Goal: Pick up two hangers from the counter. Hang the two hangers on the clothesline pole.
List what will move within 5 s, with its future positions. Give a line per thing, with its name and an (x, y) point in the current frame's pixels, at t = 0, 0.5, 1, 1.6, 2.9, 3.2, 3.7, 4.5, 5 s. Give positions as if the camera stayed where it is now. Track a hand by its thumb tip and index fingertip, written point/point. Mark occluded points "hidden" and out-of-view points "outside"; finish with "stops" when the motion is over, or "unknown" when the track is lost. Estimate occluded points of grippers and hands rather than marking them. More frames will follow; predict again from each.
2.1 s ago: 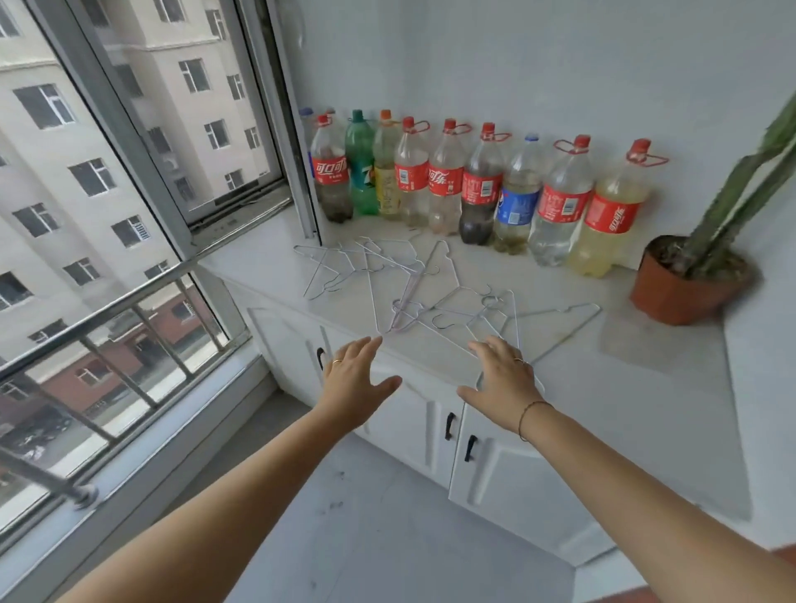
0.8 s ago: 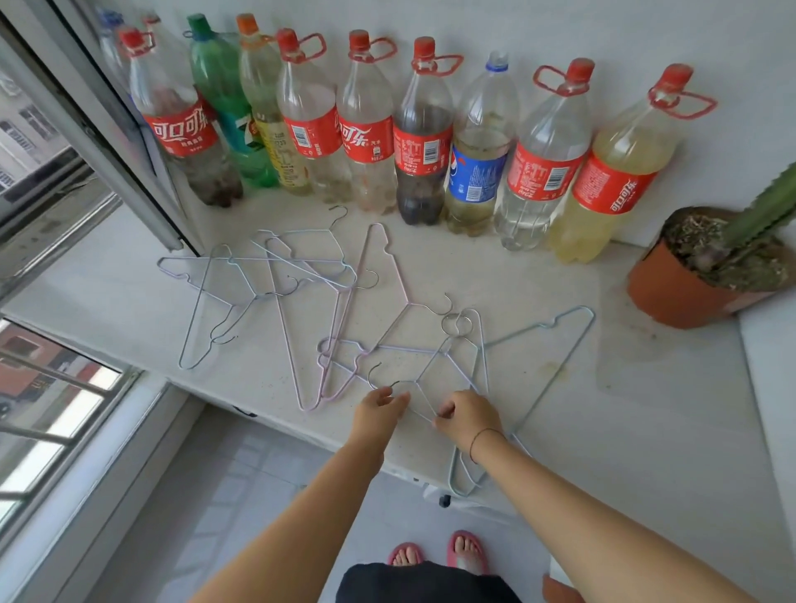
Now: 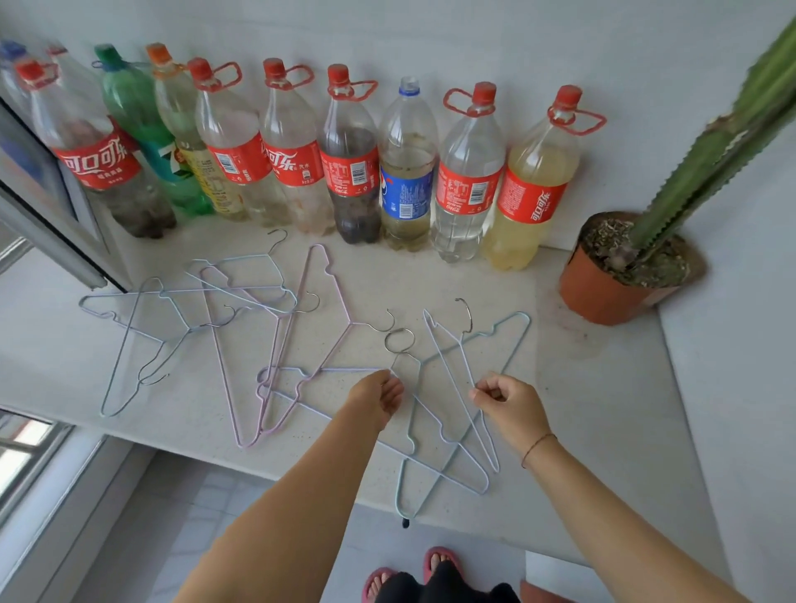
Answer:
small white wire hanger: (466, 379) (461, 379) (470, 378) (449, 368) (346, 441) outside hidden hidden hidden
lavender wire hanger: (388, 413) (391, 405) (392, 408) (401, 411) outside outside hidden hidden hidden
left hand: (392, 374)/(396, 378) (396, 364)/(398, 371) (402, 364)/(403, 369) (385, 338)/(391, 342) (172, 503)/(183, 489) outside unknown
right hand: (472, 391)/(474, 393) (466, 394)/(467, 394) (480, 379)/(483, 380) (458, 367)/(461, 373) (332, 420)/(321, 418) outside unknown

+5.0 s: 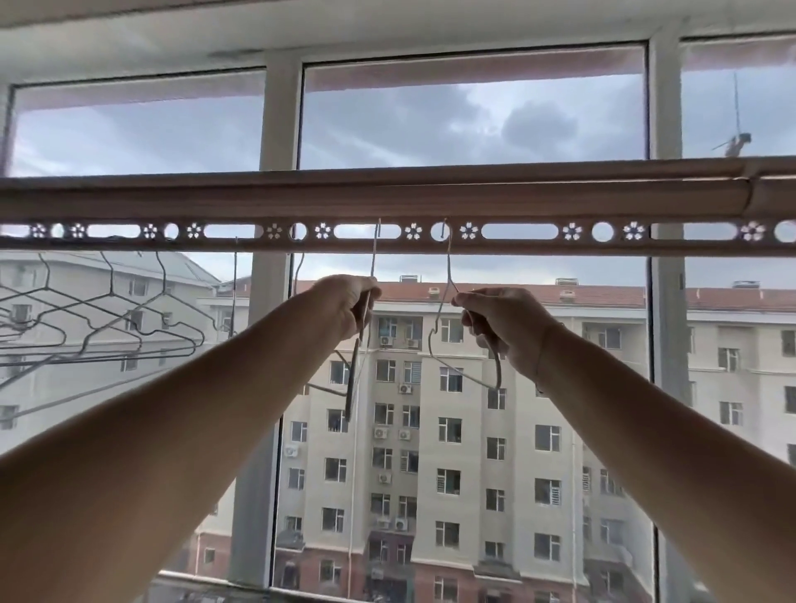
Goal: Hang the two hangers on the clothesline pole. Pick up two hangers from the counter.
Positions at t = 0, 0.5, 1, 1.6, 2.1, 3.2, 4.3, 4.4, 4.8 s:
small white wire hanger: (460, 342) (454, 358) (444, 363) (439, 354) stops
left hand: (377, 289)/(379, 296) (374, 304)/(374, 312) (350, 305)/(349, 320) (336, 542)/(344, 559) outside unknown
right hand: (455, 298)/(452, 307) (450, 318)/(442, 328) (463, 331)/(450, 347) (494, 537)/(487, 554) outside unknown

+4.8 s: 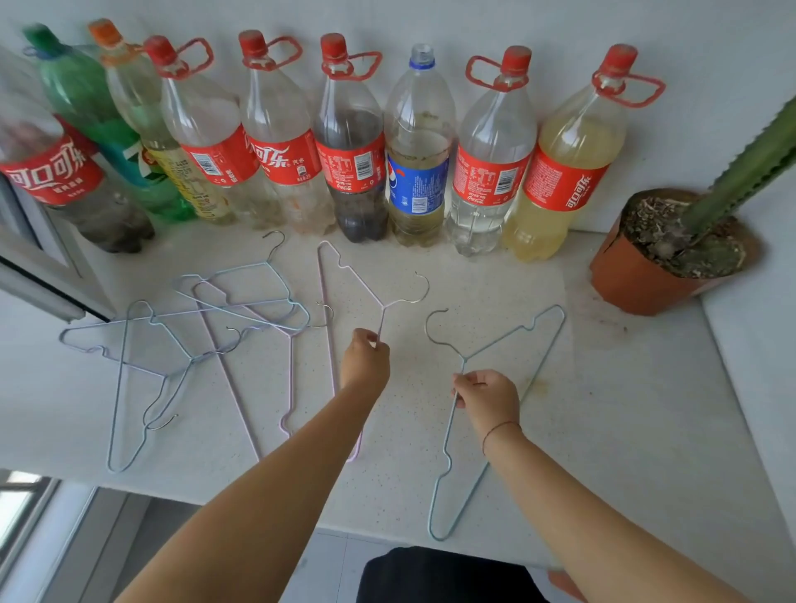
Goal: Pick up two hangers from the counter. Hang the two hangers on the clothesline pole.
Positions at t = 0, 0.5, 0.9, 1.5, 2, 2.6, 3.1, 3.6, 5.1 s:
pink wire hanger: (352, 329) (357, 363) (314, 421) hidden hidden hidden hidden hidden hidden
teal wire hanger: (488, 398) (454, 387) (413, 413) outside hidden hidden hidden hidden hidden
left hand: (379, 340)/(376, 338) (348, 343)/(366, 336) (304, 371)/(321, 358) outside unknown
right hand: (457, 375)/(456, 383) (455, 371)/(450, 350) (404, 369)/(398, 350) outside unknown

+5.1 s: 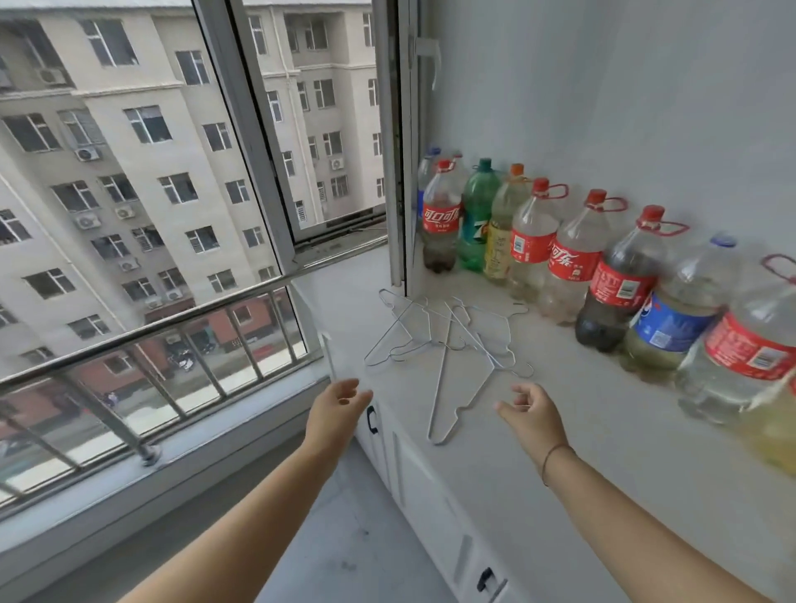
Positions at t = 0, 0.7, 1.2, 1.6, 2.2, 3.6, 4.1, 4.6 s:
small light blue wire hanger: (404, 336) (404, 336) (408, 333) (408, 334) (411, 316) outside outside outside
small light blue wire hanger: (488, 329) (488, 329) (485, 328) (483, 329) (475, 314) outside outside outside
left hand: (369, 389)/(359, 381) (398, 338)/(394, 339) (407, 348)/(408, 349) (406, 350)/(409, 352) (406, 319)/(407, 322) outside outside outside
right hand: (495, 403)/(509, 389) (495, 339)/(503, 340) (503, 336)/(507, 344) (503, 333)/(504, 340) (487, 307)/(487, 309) outside outside outside

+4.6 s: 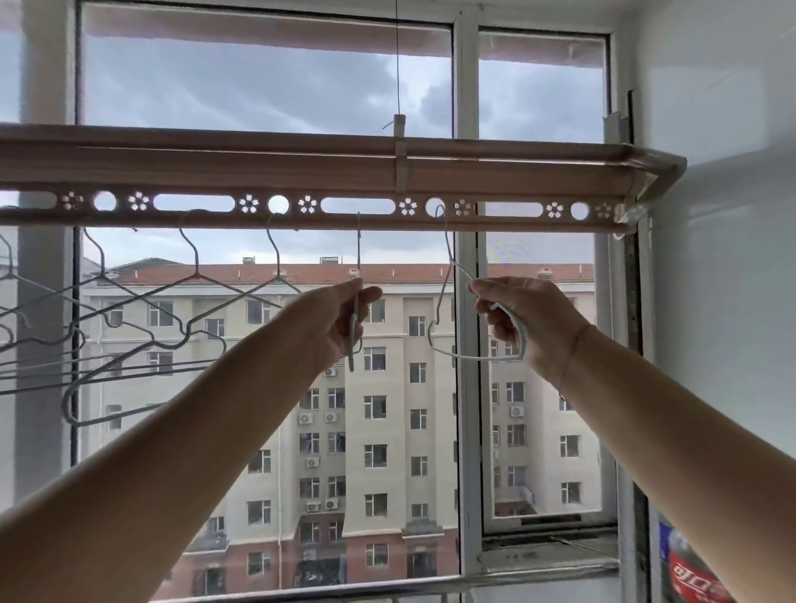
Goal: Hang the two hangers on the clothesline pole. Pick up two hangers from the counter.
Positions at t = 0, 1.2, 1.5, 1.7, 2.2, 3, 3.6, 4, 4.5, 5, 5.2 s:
small light blue wire hanger: (356, 323) hidden hidden hidden hidden hidden hidden hidden (370, 336) stops
small light blue wire hanger: (470, 321) hidden hidden hidden hidden hidden hidden hidden (441, 334) stops
lavender wire hanger: outside outside outside outside outside outside outside outside outside (567, 390) (560, 370)
pink wire hanger: outside outside outside outside outside outside outside outside outside (696, 364) (664, 333)
left hand: (367, 286)/(372, 293) outside outside outside outside outside outside outside (673, 543)/(685, 562) (575, 298)/(586, 308) (570, 288)/(579, 298)
right hand: (469, 287)/(469, 293) outside outside outside outside outside outside outside outside (682, 303)/(661, 310) (658, 275)/(646, 282)

